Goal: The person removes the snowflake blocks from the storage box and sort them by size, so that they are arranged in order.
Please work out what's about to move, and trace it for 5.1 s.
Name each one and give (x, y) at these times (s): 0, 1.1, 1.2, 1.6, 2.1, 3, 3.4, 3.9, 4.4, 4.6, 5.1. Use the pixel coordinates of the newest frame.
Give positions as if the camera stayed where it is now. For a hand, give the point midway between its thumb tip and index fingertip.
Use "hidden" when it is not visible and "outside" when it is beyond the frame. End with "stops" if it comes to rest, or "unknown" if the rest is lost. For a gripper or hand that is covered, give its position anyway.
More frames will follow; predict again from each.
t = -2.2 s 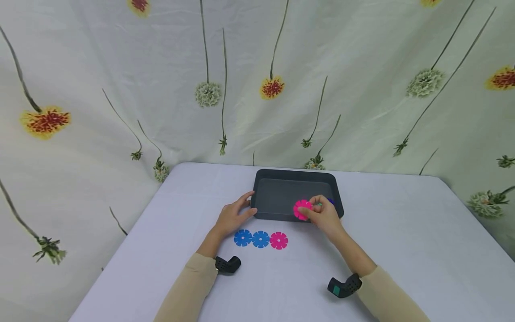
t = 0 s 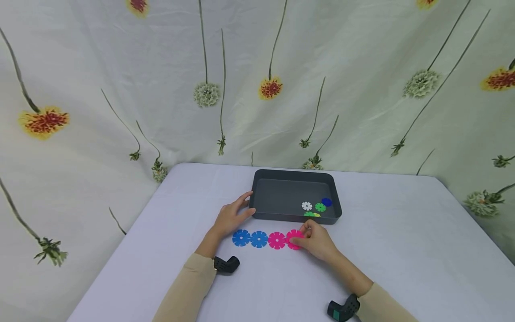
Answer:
right hand: (286, 235) (288, 239) (288, 238) (288, 238) (291, 228) (298, 200) (299, 196) (298, 203) stops

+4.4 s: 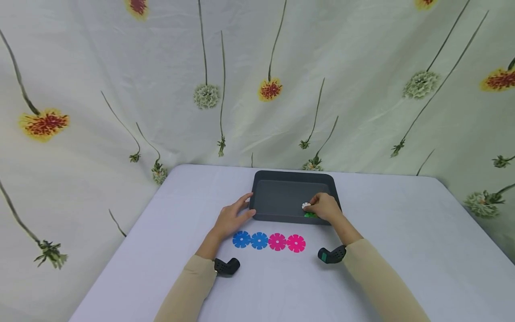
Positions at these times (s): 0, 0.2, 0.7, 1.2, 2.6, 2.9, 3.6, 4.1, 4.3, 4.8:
small white snowflake block: (307, 207) (307, 207) (306, 206) (308, 204) (310, 201) (311, 203) (313, 215) (314, 225) (314, 229) (311, 241)
right hand: (298, 207) (298, 206) (298, 206) (299, 202) (301, 197) (303, 200) (306, 212) (306, 221) (306, 226) (303, 236)

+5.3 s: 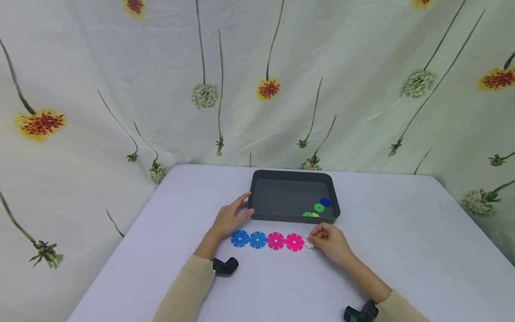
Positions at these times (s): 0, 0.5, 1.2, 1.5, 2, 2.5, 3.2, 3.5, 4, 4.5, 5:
right hand: (300, 237) (300, 237) (300, 239) (301, 239) (301, 235) (302, 222) (301, 202) (300, 203) (298, 211) stops

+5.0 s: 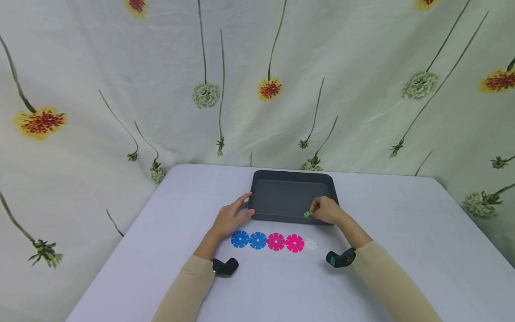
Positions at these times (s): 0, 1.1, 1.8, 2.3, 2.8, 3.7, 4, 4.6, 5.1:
small green snowflake block: (308, 214) (310, 206) (316, 210) (318, 217) (320, 227) (321, 241) stops
right hand: (300, 214) (301, 205) (307, 208) (310, 214) (311, 224) (313, 238) stops

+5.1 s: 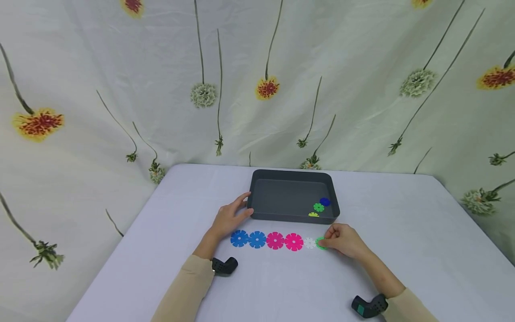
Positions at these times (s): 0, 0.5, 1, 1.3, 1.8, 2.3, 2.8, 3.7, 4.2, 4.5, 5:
small yellow snowflake block: (314, 215) (314, 215) (314, 215) (314, 215) (314, 215) (314, 215) (314, 215) (312, 215) (313, 212) (313, 209) (315, 204)
right hand: (313, 240) (312, 238) (311, 225) (310, 219) (310, 210) (307, 202) (305, 207) (305, 215) (305, 212) (305, 208) (307, 203)

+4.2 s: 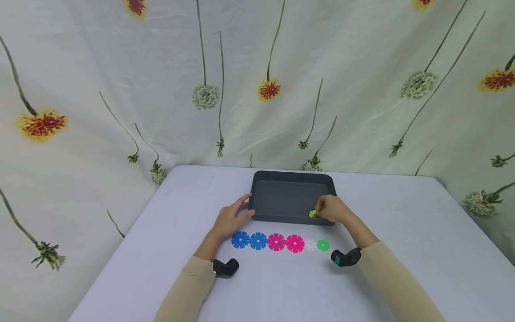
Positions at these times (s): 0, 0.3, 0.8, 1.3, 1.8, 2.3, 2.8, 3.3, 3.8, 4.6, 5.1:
small yellow snowflake block: (314, 214) (314, 211) (317, 206) (320, 206) (324, 213) (329, 220) (334, 228) (335, 237) (335, 242) stops
right hand: (306, 214) (306, 209) (309, 205) (313, 205) (316, 211) (321, 218) (325, 225) (326, 235) (326, 240) (327, 243) (328, 244)

